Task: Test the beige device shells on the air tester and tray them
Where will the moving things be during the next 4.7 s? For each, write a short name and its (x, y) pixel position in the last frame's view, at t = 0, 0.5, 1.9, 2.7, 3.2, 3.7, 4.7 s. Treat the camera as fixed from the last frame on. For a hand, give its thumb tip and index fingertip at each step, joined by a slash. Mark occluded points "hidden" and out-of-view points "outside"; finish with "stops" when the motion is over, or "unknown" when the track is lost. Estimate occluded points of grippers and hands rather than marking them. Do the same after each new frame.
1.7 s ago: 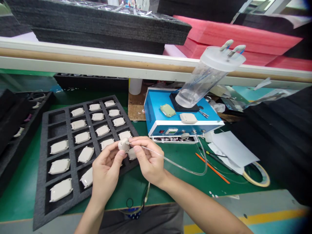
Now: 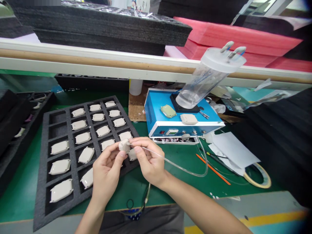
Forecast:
beige device shell: (124, 146) (123, 146) (59, 141) (61, 135) stops
clear air tube: (178, 166) (178, 169) (163, 172) (157, 168) (153, 160) (182, 179) (176, 171)
left hand: (127, 150)/(123, 144) (127, 150)/(125, 144) (61, 143)/(67, 137) (42, 106)/(44, 104) (51, 102)/(51, 99) (120, 150)/(118, 140) (125, 154)/(125, 144)
right hand: (137, 148)/(131, 147) (137, 149)/(131, 149) (133, 162)/(131, 162) (129, 162)/(125, 164) (133, 159)/(129, 159) (136, 156)/(130, 155) (137, 153)/(131, 151)

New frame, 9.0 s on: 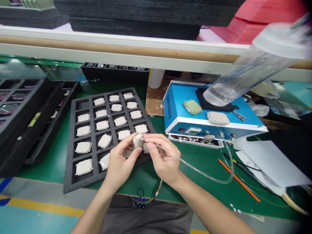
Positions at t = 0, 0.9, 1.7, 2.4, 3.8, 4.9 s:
beige device shell: (138, 140) (138, 140) (126, 139) (115, 167) (69, 157) (84, 163)
clear air tube: (196, 169) (195, 168) (197, 181) (190, 204) (180, 172) (186, 180)
left hand: (141, 147)/(138, 133) (141, 146)/(137, 133) (128, 142)/(127, 130) (115, 172)/(117, 149) (74, 158)/(72, 148) (107, 163)/(90, 146)
right hand: (149, 144)/(144, 142) (149, 142)/(143, 141) (152, 137)/(149, 133) (124, 165)/(120, 168) (120, 132)/(120, 137) (121, 164)/(118, 166)

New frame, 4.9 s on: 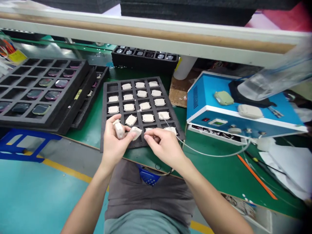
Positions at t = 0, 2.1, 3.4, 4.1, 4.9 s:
beige device shell: (119, 129) (131, 121) (136, 127) (139, 130) (126, 122)
clear air tube: (207, 155) (216, 154) (195, 151) (191, 154) (213, 136)
left hand: (137, 132)/(123, 117) (132, 122)/(131, 116) (135, 123)/(140, 121) (147, 134)/(143, 125) (139, 121)/(131, 114)
right hand: (147, 136)/(143, 138) (155, 132)/(155, 135) (134, 133)/(145, 128) (134, 135)/(144, 116) (221, 136)/(212, 136)

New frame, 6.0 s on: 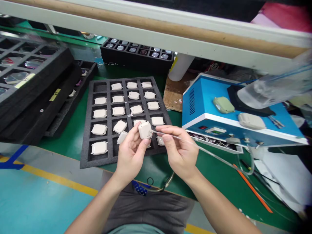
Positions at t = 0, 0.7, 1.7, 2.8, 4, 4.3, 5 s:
clear air tube: (212, 155) (214, 153) (215, 152) (223, 155) (219, 160) (222, 158) (222, 158)
left hand: (151, 138)/(144, 120) (151, 141)/(147, 123) (151, 141)/(148, 123) (154, 137)/(146, 120) (143, 130)/(146, 126) (144, 129)/(144, 125) (145, 128)/(144, 125)
right hand: (164, 136)/(161, 132) (168, 133)/(163, 130) (168, 133)/(164, 131) (168, 129)/(162, 128) (164, 135)/(158, 133) (165, 132)/(158, 132) (164, 131)/(158, 131)

